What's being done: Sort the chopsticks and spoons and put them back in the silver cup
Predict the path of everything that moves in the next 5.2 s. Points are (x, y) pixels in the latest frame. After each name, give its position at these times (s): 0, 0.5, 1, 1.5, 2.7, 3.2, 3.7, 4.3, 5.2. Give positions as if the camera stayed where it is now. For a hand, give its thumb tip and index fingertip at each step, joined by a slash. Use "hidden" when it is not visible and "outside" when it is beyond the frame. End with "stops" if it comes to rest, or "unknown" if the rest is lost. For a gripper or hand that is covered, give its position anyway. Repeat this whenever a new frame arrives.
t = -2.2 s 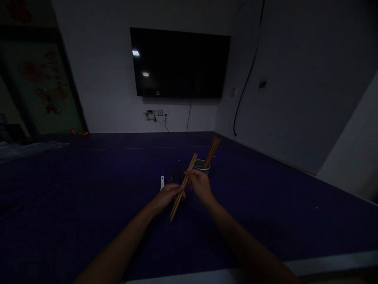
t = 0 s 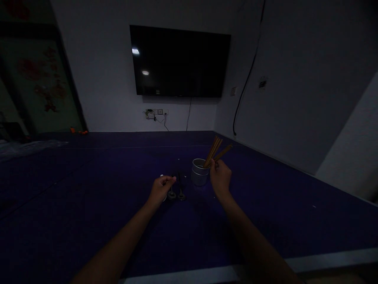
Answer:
pair of wooden chopsticks: (215, 160) (213, 161) (212, 159) (212, 157) (210, 158) (210, 157) stops
left hand: (177, 178)/(174, 184) (177, 178)/(174, 184) (177, 177)/(174, 184) (177, 177)/(174, 184) (177, 177)/(174, 184) (177, 177)/(174, 184) (177, 177)/(174, 184) (174, 175)/(172, 182) (160, 180)/(160, 184)
right hand: (212, 159)/(210, 167) (210, 161)/(208, 166) (208, 160)/(207, 165) (209, 159)/(208, 162) (205, 159)/(204, 166) (206, 159)/(204, 166) (205, 158)/(202, 166) (211, 155)/(206, 161) (179, 187)/(181, 190)

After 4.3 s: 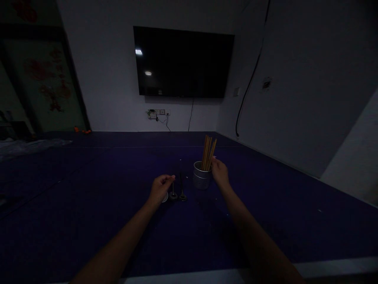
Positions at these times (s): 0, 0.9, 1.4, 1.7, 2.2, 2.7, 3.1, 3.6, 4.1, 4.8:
white ceramic spoon: (165, 197) (165, 197) (164, 191) (164, 191) (165, 180) (180, 185) (200, 167) (211, 164) stops
left hand: (176, 175)/(174, 182) (162, 180)/(161, 184) (163, 182)/(161, 186) (162, 183)/(162, 187) (163, 173)/(164, 178) (177, 184)/(177, 186) (171, 180)/(173, 175) (170, 180)/(173, 176) (170, 181)/(173, 179) (172, 181)/(174, 180)
right hand: (213, 156)/(208, 162) (180, 188)/(182, 191) (181, 190)/(184, 194) (182, 189)/(184, 194) (180, 183)/(182, 189) (180, 180)/(174, 178) (206, 169)/(197, 168) (216, 159)/(213, 167) (211, 161)/(208, 167) (209, 163)/(208, 170)

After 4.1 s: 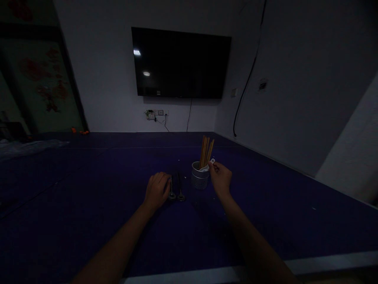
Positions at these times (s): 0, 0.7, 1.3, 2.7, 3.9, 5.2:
metal spoon: (172, 190) (172, 190) (172, 190) (172, 190) (172, 190) (167, 182)
left hand: (169, 181)/(172, 180) (170, 181)/(173, 180) (170, 182)/(173, 181) (171, 182)/(171, 186) (176, 190)/(176, 192) (169, 190)/(170, 191)
right hand: (209, 162)/(207, 167) (208, 164)/(206, 170) (207, 166)/(206, 169) (205, 164)/(206, 166) (208, 166)/(205, 162) (179, 193)/(182, 195)

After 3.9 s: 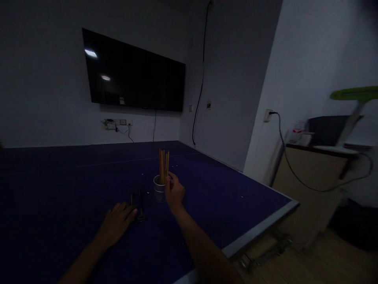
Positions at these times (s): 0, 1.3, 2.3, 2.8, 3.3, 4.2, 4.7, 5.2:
metal spoon: (132, 202) (121, 207) (137, 200) (164, 177) (164, 177) (165, 176) hidden hidden
left hand: (136, 211)/(138, 213) (129, 212)/(131, 213) (138, 204)/(136, 204) (134, 204)/(136, 206) (136, 207)/(138, 211) (139, 210)/(140, 214) stops
right hand: (167, 179)/(166, 175) (141, 212)/(144, 213) (146, 187)/(146, 192) (171, 171)/(170, 175) (166, 177)/(166, 180) (169, 176)/(170, 170) (139, 211)/(149, 212) (138, 217)/(147, 215)

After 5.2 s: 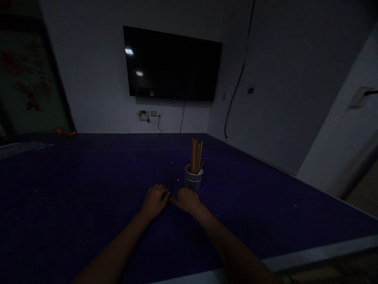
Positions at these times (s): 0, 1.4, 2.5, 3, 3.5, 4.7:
dark metal spoon: (172, 190) (174, 177) (204, 163) (200, 168) stops
right hand: (170, 199)/(177, 199) (171, 180)/(169, 184) (199, 164)/(195, 169) (195, 169)/(194, 171) (195, 171)/(196, 175) (207, 163)/(211, 159)

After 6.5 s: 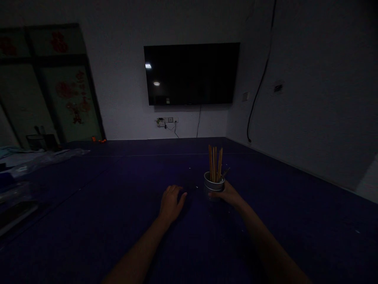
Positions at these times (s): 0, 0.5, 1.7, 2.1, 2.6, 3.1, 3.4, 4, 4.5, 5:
dark metal spoon: (224, 174) (217, 174) (196, 183) (195, 184) (198, 183) (196, 182) (170, 172) (152, 168) hidden hidden
silver cup: (214, 186) (208, 184) (185, 195) (185, 195) (186, 193) (183, 192) (164, 182) (145, 180) stops
left hand: (185, 193)/(184, 191) (186, 194)/(180, 180) (188, 194)/(176, 175) (188, 194)/(177, 175) (194, 200)/(176, 171) (190, 196)/(173, 172) (172, 181)/(151, 169) (155, 177)/(132, 171) (156, 179)/(135, 171) (151, 178)/(132, 169)
right hand: (209, 194)/(212, 179) (202, 193)/(208, 176) (182, 207)/(185, 188) (181, 208)/(185, 187) (182, 204)/(186, 186) (180, 203)/(185, 181) (185, 201)/(198, 175) (190, 198)/(197, 178) (193, 195)/(197, 179) (194, 195)/(196, 178)

